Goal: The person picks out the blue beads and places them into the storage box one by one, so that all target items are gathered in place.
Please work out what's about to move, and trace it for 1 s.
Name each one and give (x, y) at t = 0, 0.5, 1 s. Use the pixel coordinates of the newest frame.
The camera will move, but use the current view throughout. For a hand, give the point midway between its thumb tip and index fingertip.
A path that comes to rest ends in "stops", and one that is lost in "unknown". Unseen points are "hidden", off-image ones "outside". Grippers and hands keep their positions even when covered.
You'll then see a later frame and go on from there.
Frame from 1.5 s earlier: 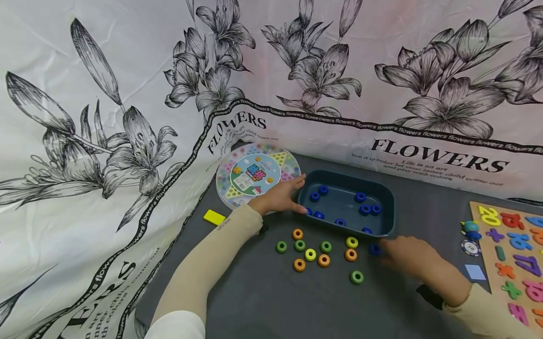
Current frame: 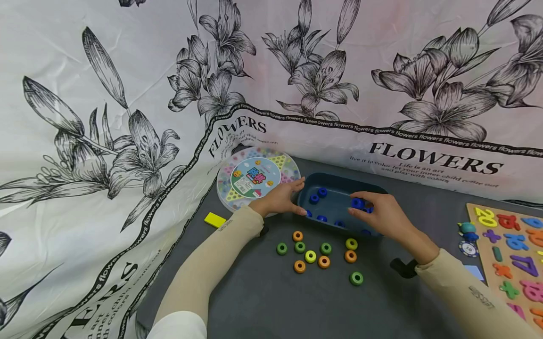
blue ring-shaped bead: (357, 202) (358, 186) (356, 183)
right hand: (352, 204) (352, 185) (351, 182)

